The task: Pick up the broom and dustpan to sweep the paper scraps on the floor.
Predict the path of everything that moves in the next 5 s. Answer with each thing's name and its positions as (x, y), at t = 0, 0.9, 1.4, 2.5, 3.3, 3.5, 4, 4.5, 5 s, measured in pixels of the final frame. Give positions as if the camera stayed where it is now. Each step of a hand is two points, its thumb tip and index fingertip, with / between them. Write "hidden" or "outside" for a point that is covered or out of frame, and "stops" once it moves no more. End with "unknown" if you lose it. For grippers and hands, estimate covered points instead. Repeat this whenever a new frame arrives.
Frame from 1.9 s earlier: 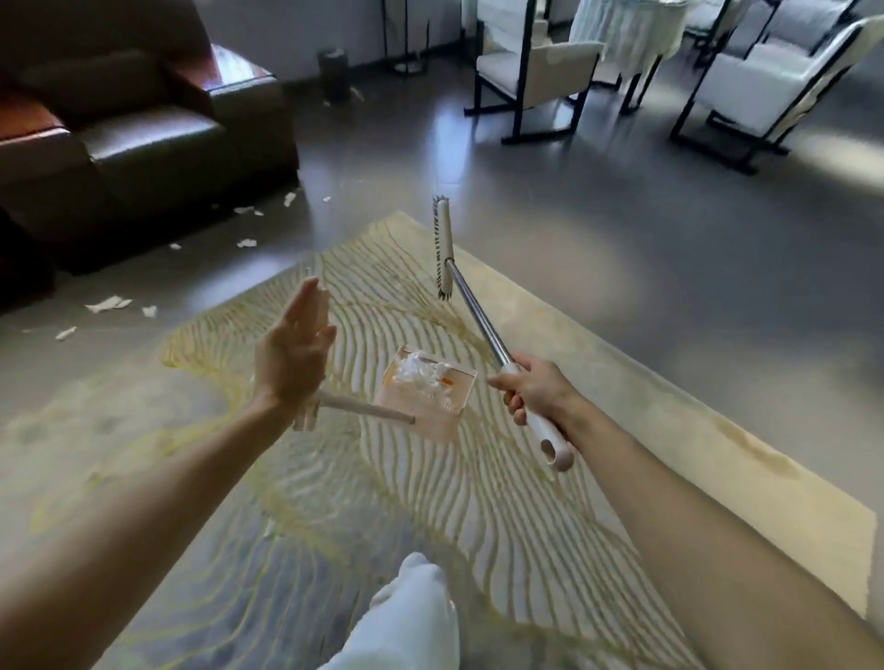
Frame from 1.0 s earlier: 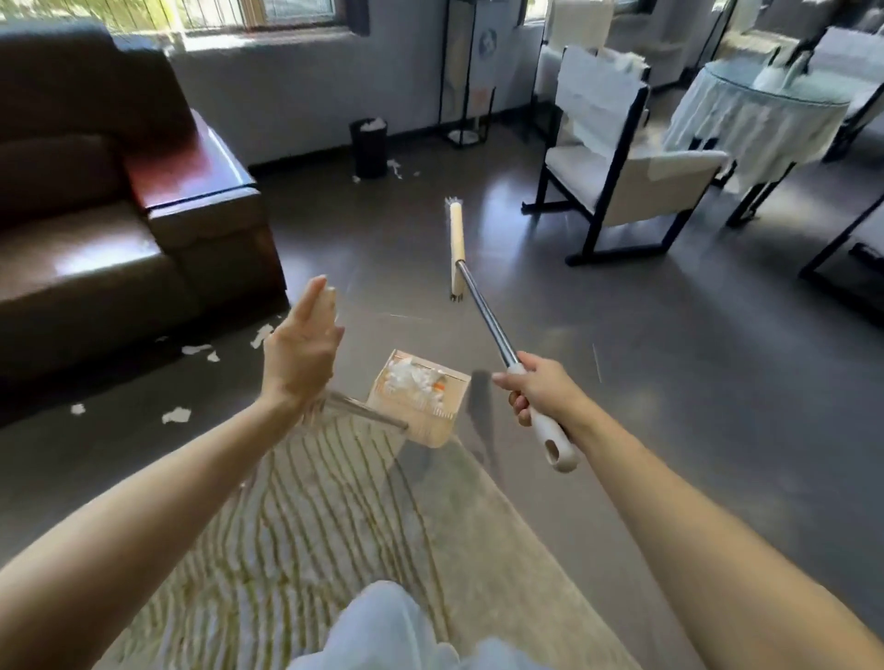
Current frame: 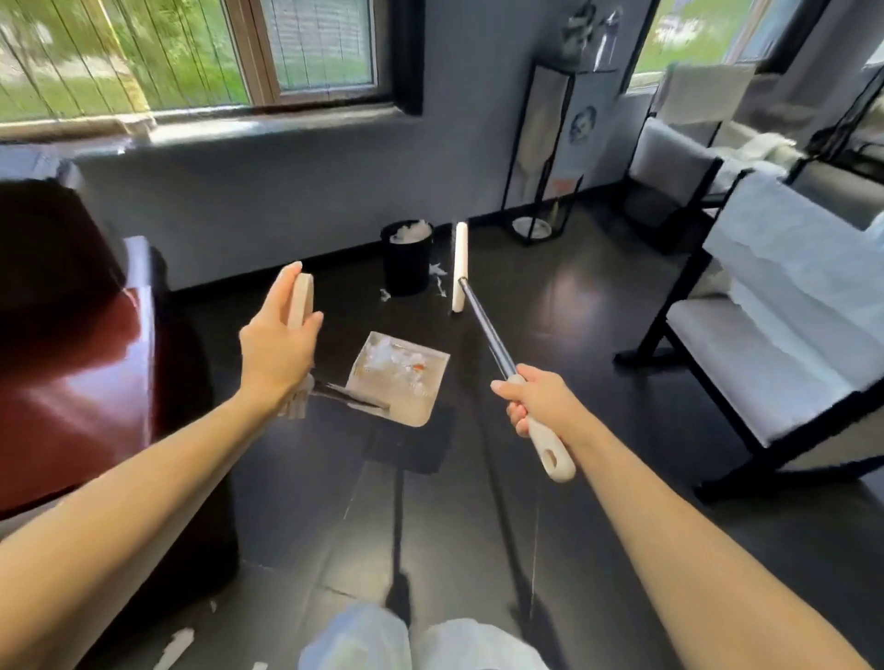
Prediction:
broom with metal shaft and white grip: (493, 340) (448, 138) (465, 127) (486, 154) (493, 165) (494, 166) (492, 150) (470, 184) (433, 282)
beige long-handled dustpan: (394, 383) (386, 120) (394, 97) (415, 124) (426, 137) (430, 128) (426, 104) (387, 191) (388, 352)
heap of white paper scraps: (394, 363) (388, 193) (407, 200) (408, 216) (414, 226) stops
left hand: (318, 312)/(293, 260) (361, 91)/(361, 60) (406, 121)/(420, 104) (430, 164)/(443, 144) (436, 193)/(452, 184) (438, 182)/(455, 174) (437, 136)/(446, 121) (370, 108)/(351, 72) (319, 282)/(293, 251)
right hand: (491, 386)/(507, 370) (444, 154)/(461, 157) (458, 137)/(476, 144) (479, 167)/(495, 173) (483, 174)/(500, 182) (485, 175)/(501, 184) (483, 161)/(499, 168) (470, 199)/(483, 201) (451, 296)/(446, 288)

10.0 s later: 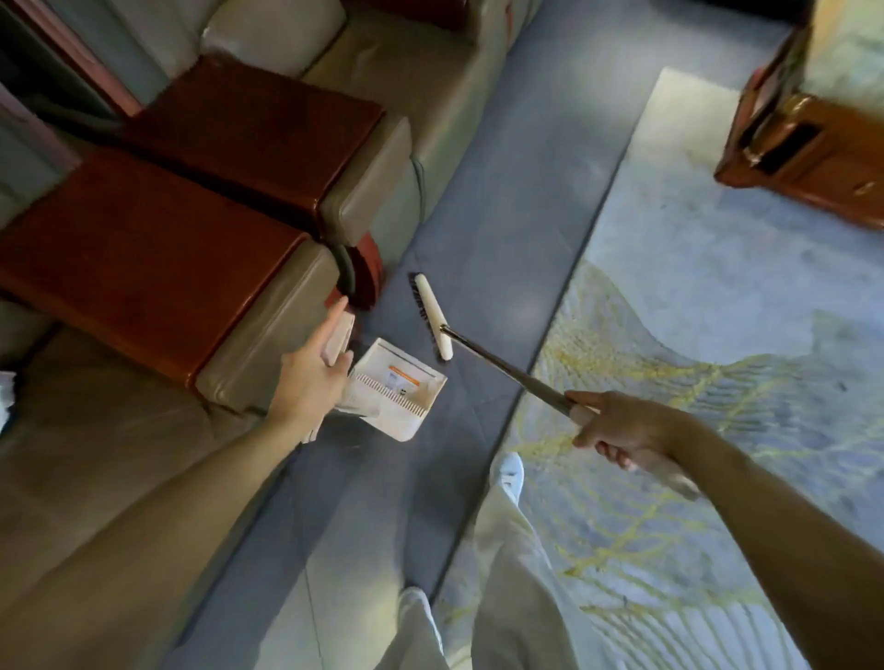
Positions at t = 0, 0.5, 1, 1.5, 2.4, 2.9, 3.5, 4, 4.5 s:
broom with metal shaft and white grip: (529, 383) (632, 126) (611, 16) (567, 19) (607, 2) outside outside outside outside
beige long-handled dustpan: (389, 391) (566, 111) (569, 30) (535, 28) (551, 2) outside outside outside outside
left hand: (347, 349)/(341, 293) (519, 55)/(524, 4) outside (495, 8)/outside outside outside outside outside outside
right hand: (577, 445)/(559, 395) (640, 174)/(639, 166) (614, 40)/(615, 42) (574, 37)/(574, 37) (618, 19)/(616, 17) outside outside outside outside

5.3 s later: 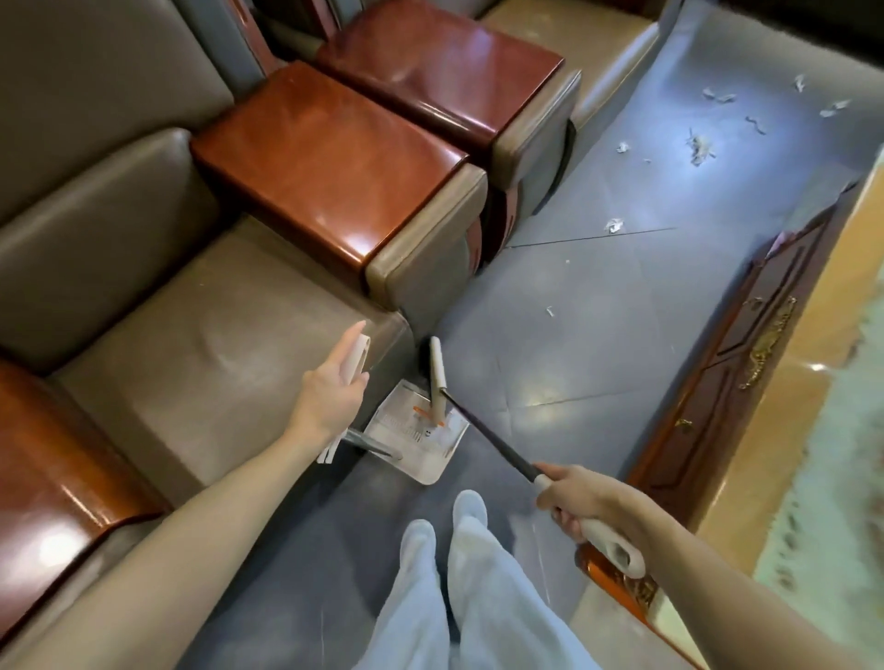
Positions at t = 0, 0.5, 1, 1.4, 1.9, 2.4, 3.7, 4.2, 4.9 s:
broom with metal shaft and white grip: (500, 443) (594, 402) (690, 267) (677, 282) (767, 246) (772, 178) (759, 145) (826, 71) (850, 19)
beige long-handled dustpan: (413, 434) (445, 384) (587, 272) (625, 241) (669, 189) (675, 148) (685, 121) (776, 46) outside
left hand: (369, 369)/(365, 318) (406, 334)/(411, 283) (549, 222)/(558, 176) (602, 178)/(610, 138) (653, 144)/(667, 104) (661, 107)/(670, 67) (662, 77)/(671, 38) (738, 10)/outside outside
right hand: (539, 502)/(524, 468) (643, 470)/(624, 421) (711, 313)/(695, 298) (716, 321)/(689, 305) (782, 287)/(771, 270) (768, 208)/(766, 203) (804, 167)/(788, 170) (833, 86)/(828, 100) (860, 37)/(850, 44)

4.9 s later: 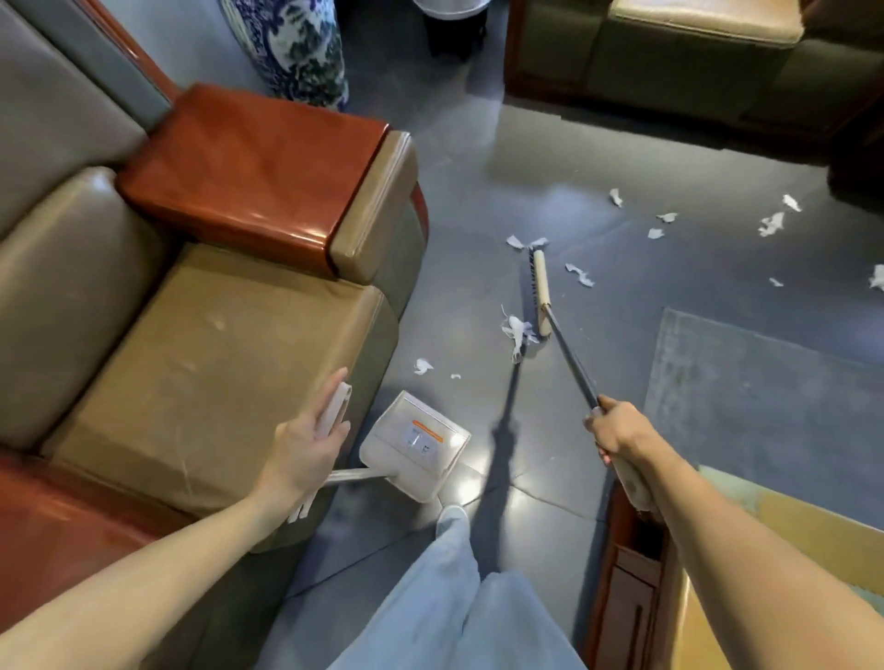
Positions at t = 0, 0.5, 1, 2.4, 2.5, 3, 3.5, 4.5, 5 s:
broom with metal shaft and white grip: (577, 370) (531, 373) (489, 367) (738, 471) (709, 475) (703, 417) (700, 246) (665, 148) (615, 151)
beige long-handled dustpan: (412, 448) (407, 414) (402, 406) (611, 415) (617, 412) (620, 384) (598, 234) (583, 161) (537, 119)
large ragged paper scrap: (518, 333) (475, 363) (447, 365) hidden hidden hidden hidden hidden hidden
thin twisted paper scrap: (580, 275) (580, 275) (580, 275) (580, 275) (580, 275) (580, 275) (580, 275) (578, 138) (531, 99)
two-lobed white paper scrap: (526, 243) (526, 243) (526, 243) (526, 243) (526, 243) (526, 243) (526, 243) (619, 84) (569, 90)
left hand: (346, 422)/(346, 368) (329, 410)/(323, 357) (331, 357)/(319, 310) (595, 357)/(620, 316) (608, 347)/(638, 305) (581, 303)/(607, 253) (542, 172)/(552, 124) (534, 111)/(537, 73) (497, 75)/(503, 41)
right hand: (593, 420)/(588, 412) (563, 417)/(559, 395) (519, 404)/(508, 395) (748, 545)/(727, 522) (717, 547)/(694, 525) (748, 492)/(718, 444) (719, 294)/(702, 289) (700, 182)/(679, 186) (641, 182)/(635, 185)

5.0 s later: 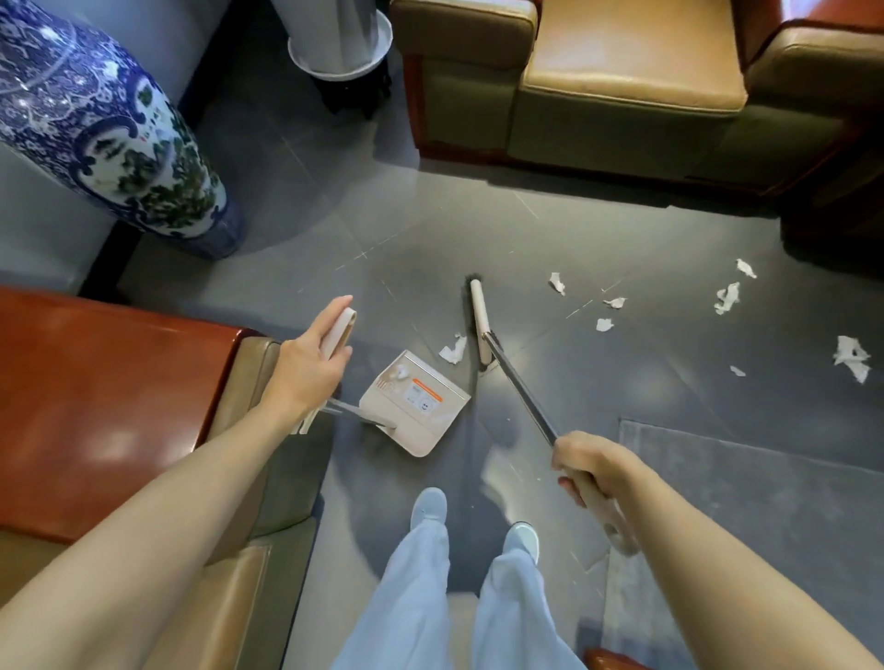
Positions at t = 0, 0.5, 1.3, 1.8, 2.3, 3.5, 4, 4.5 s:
broom with metal shaft and white grip: (530, 402) (485, 406) (711, 292) (626, 261) (613, 187) outside outside outside
beige long-handled dustpan: (412, 405) (409, 360) (578, 205) (566, 140) (590, 111) outside outside outside
small white paper scrap: (615, 303) (615, 303) (678, 224) hidden hidden hidden hidden hidden
left hand: (347, 345)/(348, 297) (373, 284)/(385, 236) (545, 140)/(579, 94) (569, 78)/(600, 53) (621, 54)/(659, 26) outside outside outside
right hand: (567, 464)/(560, 465) (525, 469)/(528, 469) (713, 324)/(726, 328) (613, 283)/(623, 299) (611, 211)/(621, 223) outside/(876, 202) outside outside

